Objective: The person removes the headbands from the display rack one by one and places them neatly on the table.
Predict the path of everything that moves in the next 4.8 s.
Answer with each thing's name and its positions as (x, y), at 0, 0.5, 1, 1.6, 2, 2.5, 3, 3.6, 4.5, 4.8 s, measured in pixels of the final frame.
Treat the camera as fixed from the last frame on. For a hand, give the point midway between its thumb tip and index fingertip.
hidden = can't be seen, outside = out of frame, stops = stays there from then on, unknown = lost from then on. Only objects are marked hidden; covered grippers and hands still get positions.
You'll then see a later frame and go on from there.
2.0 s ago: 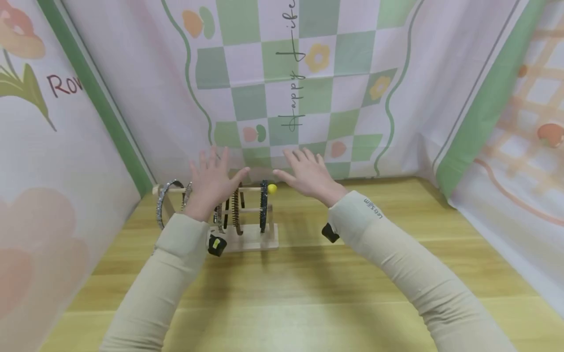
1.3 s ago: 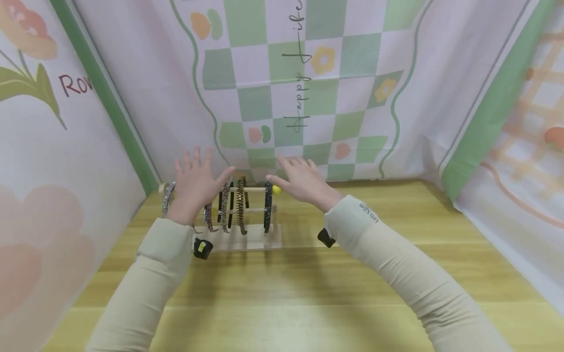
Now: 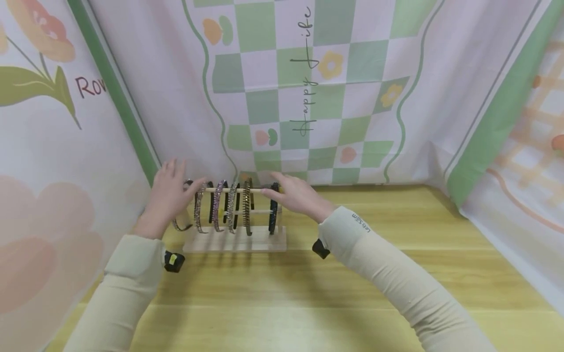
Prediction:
black toothed headband: (273, 210) (274, 210) (277, 208) (276, 205) (275, 198) (278, 187) (289, 176) (305, 175) (314, 184) (314, 186)
left hand: (204, 168) (192, 177) (188, 183) (186, 183) unknown
right hand: (277, 180) (276, 184) (276, 188) (278, 182) (280, 177) (284, 168) (298, 157) (317, 156) (333, 167) (334, 172)

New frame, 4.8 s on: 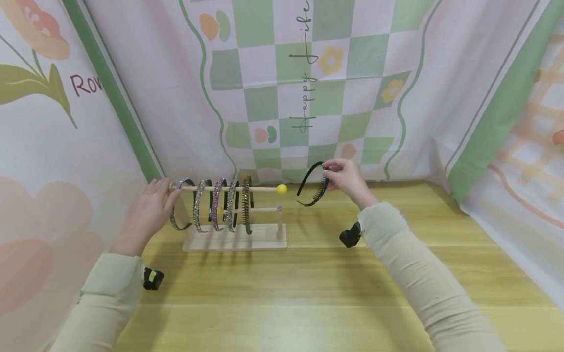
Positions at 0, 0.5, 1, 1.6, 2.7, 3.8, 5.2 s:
black toothed headband: (314, 184) (315, 192) (317, 200) (315, 206) (311, 212) (309, 213) (317, 202)
right hand: (334, 169) (338, 179) (340, 190) (340, 202) (331, 223) (331, 213) (293, 166)

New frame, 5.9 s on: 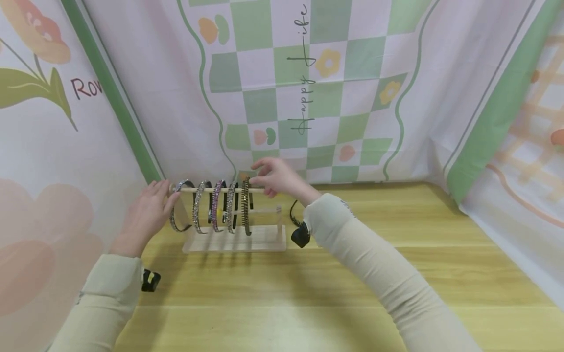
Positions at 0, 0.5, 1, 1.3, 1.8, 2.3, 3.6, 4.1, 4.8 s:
brown-gold toothed headband: (247, 206) (246, 207) (248, 207) (249, 204) (253, 197) (259, 184) (316, 165) (333, 167) (350, 176)
right hand: (262, 175) (253, 186) (251, 190) (254, 186) (260, 177) (269, 163) (333, 143) (355, 147) (374, 160)

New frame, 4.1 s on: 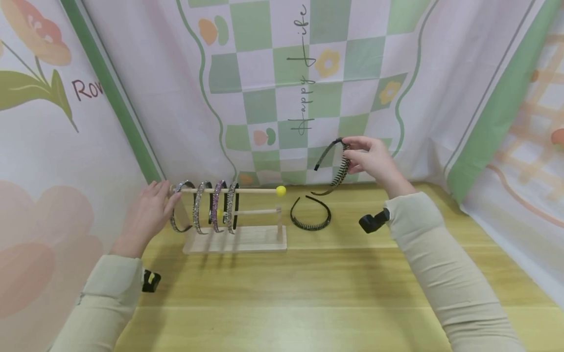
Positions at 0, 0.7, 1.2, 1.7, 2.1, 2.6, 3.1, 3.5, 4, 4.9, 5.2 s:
brown-gold toothed headband: (333, 167) (350, 177) (355, 190) (355, 198) (354, 203) (353, 208) (354, 213) (354, 214) (354, 214) (351, 217) (351, 217)
right hand: (355, 147) (374, 159) (379, 174) (383, 186) (382, 196) (380, 214) (378, 225) (378, 225) (377, 213) (356, 188) (346, 177)

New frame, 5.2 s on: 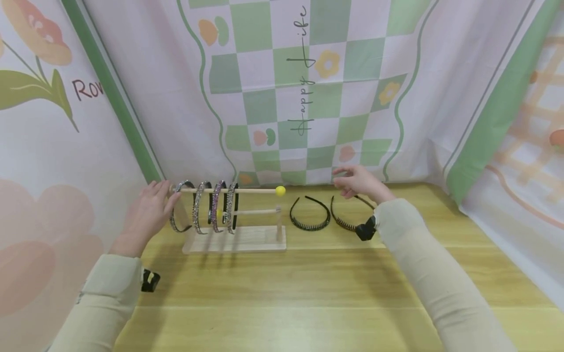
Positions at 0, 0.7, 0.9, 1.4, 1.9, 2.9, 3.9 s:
right hand: (345, 178) (315, 163) (306, 161) (287, 160) (270, 164) (239, 187) (240, 192)

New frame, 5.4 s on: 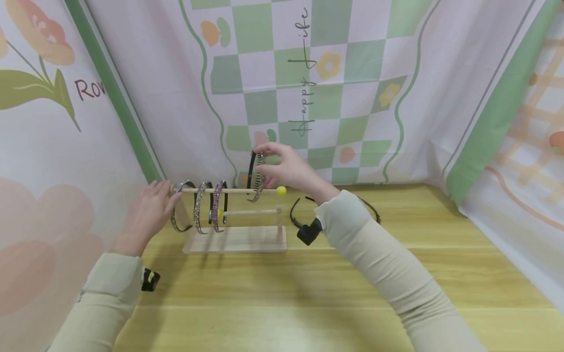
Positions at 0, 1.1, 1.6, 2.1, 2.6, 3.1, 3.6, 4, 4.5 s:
silver rhinestone headband with black lining: (256, 176) (285, 163) (305, 157) (338, 153) (367, 156) (390, 167) (404, 181) (406, 196) (407, 208)
right hand: (266, 160) (301, 148) (323, 141) (360, 136) (391, 143) (415, 155) (429, 171) (434, 189) (432, 208)

